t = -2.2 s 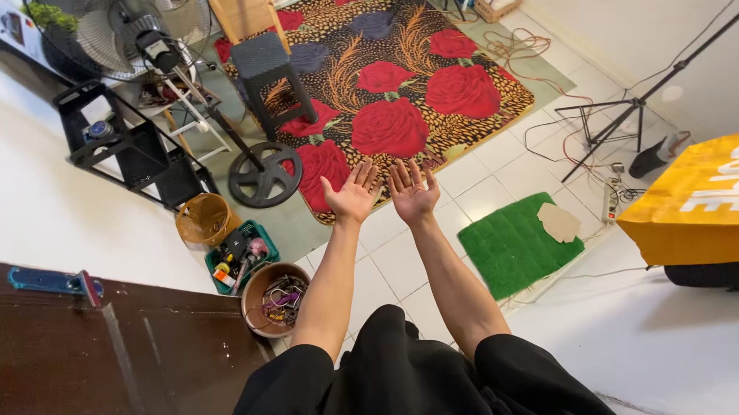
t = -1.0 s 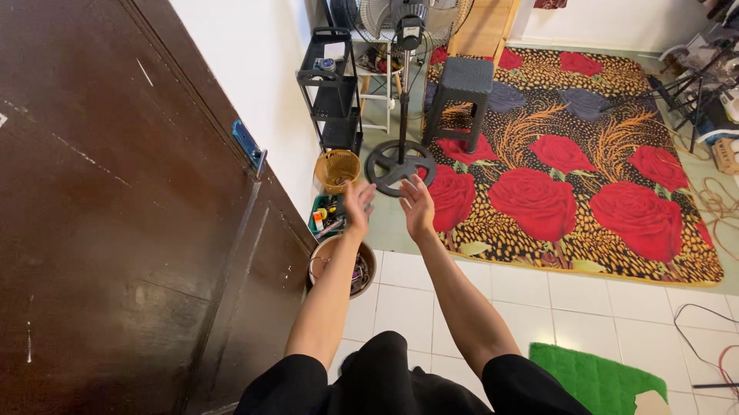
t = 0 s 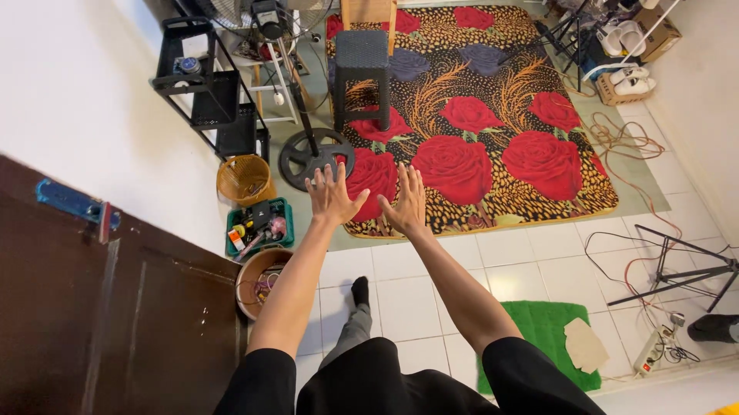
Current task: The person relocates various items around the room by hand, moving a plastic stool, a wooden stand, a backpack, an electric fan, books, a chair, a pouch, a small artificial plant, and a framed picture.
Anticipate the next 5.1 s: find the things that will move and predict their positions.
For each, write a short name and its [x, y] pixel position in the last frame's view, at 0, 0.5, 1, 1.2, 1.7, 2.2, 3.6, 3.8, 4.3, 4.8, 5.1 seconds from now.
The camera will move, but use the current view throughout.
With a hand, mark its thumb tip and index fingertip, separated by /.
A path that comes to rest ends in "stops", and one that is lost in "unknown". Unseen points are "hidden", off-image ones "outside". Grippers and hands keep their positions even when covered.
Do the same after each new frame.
dark gray plastic stool: [361, 70] [361, 70] [361, 70] [361, 70] [361, 70] [361, 70] [359, 71] [367, 68] [409, 45] [467, 33] [503, 35]
left hand: [367, 193]/[338, 163] [415, 91]/[394, 65] [451, 31]/[432, 9] [452, 3]/outside [411, 2]/outside [385, 17]/[365, 17] [348, 62]/[338, 69] [356, 57]/[347, 65] [395, 31]/[383, 37] [451, 12]/[435, 17] [492, 5]/[480, 18]
right hand: [379, 198]/[403, 163] [417, 101]/[444, 74] [454, 39]/[478, 18] [454, 16]/outside [427, 0]/outside [398, 30]/[407, 33] [381, 62]/[386, 67] [389, 61]/[393, 65] [429, 27]/[435, 42] [494, 18]/[493, 40] [528, 27]/[523, 49]

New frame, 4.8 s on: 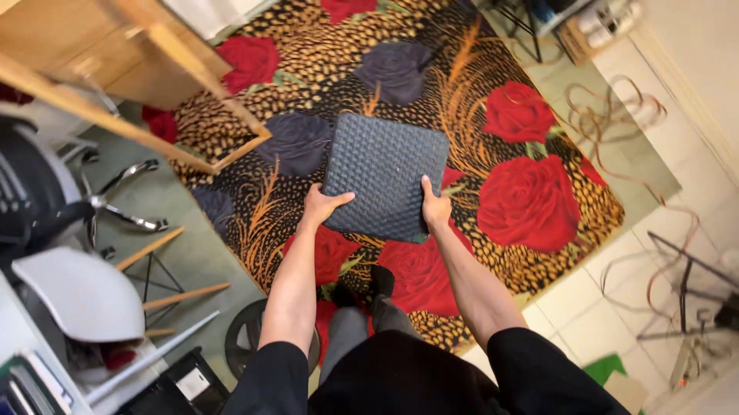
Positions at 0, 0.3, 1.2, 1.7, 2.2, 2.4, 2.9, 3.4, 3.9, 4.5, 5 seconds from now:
dark gray plastic stool: [385, 178] [441, 168] [579, 162] [599, 163] [584, 167] [582, 166] [594, 162] stops
left hand: [350, 197]/[323, 186] [414, 172]/[396, 165] [570, 146]/[552, 137] [604, 146]/[594, 124] [587, 152]/[577, 127] [588, 150]/[579, 127] [592, 151]/[582, 123] [616, 139]/[611, 107] [566, 115]/[524, 94] [387, 125]/[330, 132] [176, 80]/[99, 100]
right hand: [424, 179]/[432, 191] [487, 177]/[485, 193] [639, 180]/[624, 197] [653, 179]/[637, 196] [637, 182]/[623, 195] [630, 182]/[618, 194] [638, 180]/[649, 198] [623, 157]/[646, 175] [579, 136]/[611, 141] [423, 110]/[446, 78] [239, 60]/[256, 23]

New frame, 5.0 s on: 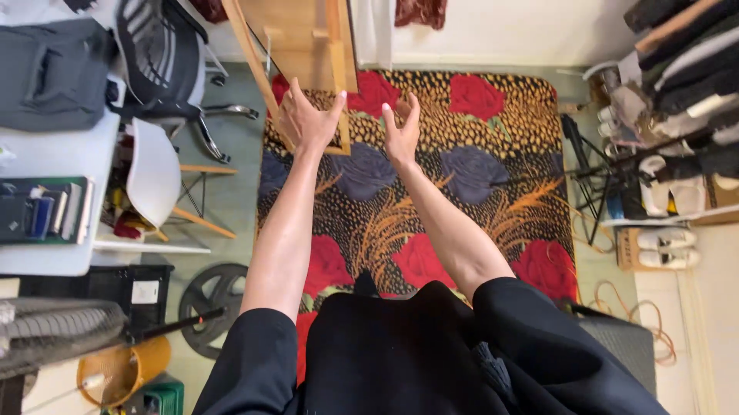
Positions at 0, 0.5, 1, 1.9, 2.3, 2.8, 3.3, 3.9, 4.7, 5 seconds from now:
standing mirror with wooden stand: [300, 46] [300, 46] outside outside outside outside outside [514, 97] [525, 295] [499, 408]
left hand: [342, 96]/[291, 77] outside outside outside outside outside outside outside [683, 171]/[679, 210] [702, 310]/[687, 337]
right hand: [385, 108]/[412, 94] outside outside outside outside outside [532, 21]/[548, 0] [610, 260]/[630, 235] outside outside

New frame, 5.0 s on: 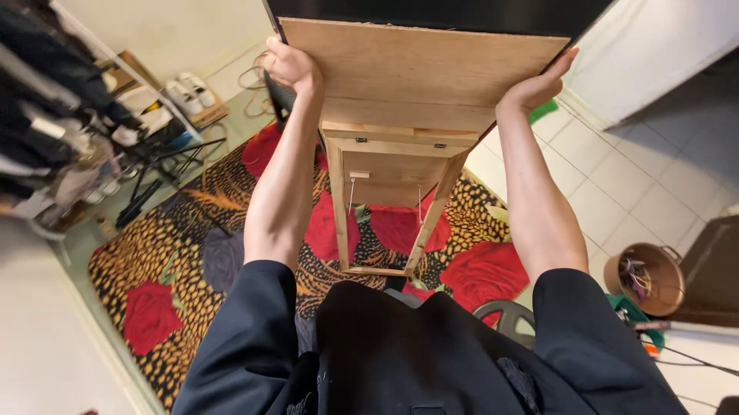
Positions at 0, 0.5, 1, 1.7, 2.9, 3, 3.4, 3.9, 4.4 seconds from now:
standing mirror with wooden stand: [410, 98] [482, 54] outside outside outside outside outside outside outside
left hand: [264, 35]/[283, 35] outside outside outside outside outside outside outside [354, 38]/[339, 72]
right hand: [575, 54]/[541, 42] [642, 35]/[624, 21] outside outside outside outside outside outside [399, 8]/[390, 18]

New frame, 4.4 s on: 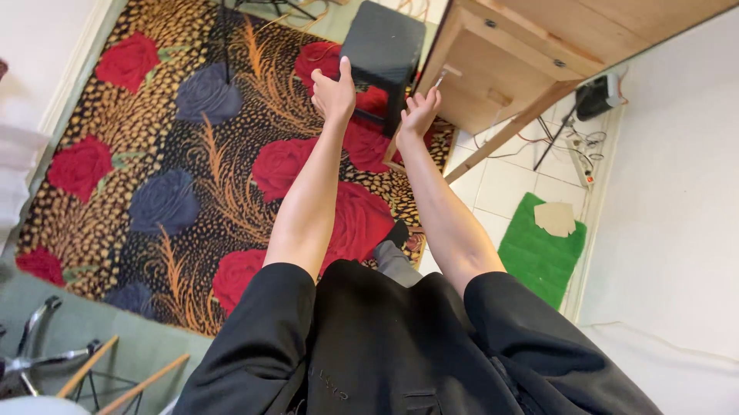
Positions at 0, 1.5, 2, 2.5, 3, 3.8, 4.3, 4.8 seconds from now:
left hand: [346, 59]/[315, 69] outside outside outside outside outside outside outside
right hand: [436, 89]/[436, 88] outside outside outside outside outside outside outside

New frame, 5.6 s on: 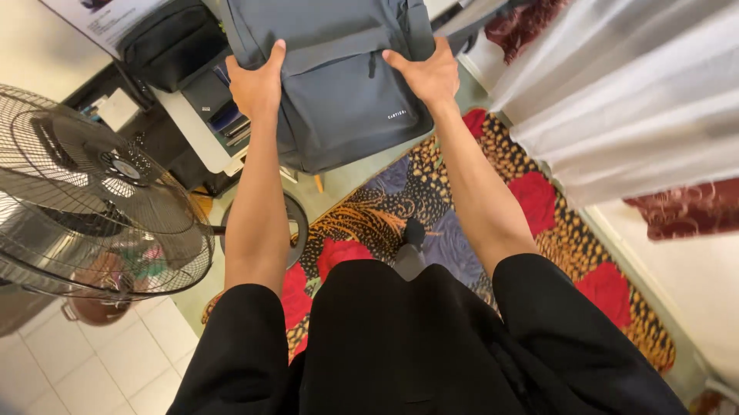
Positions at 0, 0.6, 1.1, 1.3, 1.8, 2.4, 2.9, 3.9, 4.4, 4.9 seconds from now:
gray backpack: [335, 67] [422, 158] [531, 276] [547, 320] outside outside outside outside outside outside
left hand: [282, 42]/[233, 47] [389, 120]/[357, 108] [512, 242]/[484, 208] [534, 281]/[514, 246] [547, 389]/[547, 351] outside outside outside outside outside
right hand: [387, 54]/[432, 41] [475, 179]/[525, 183] [544, 326]/[566, 346] [547, 371]/[560, 392] outside outside outside outside outside outside

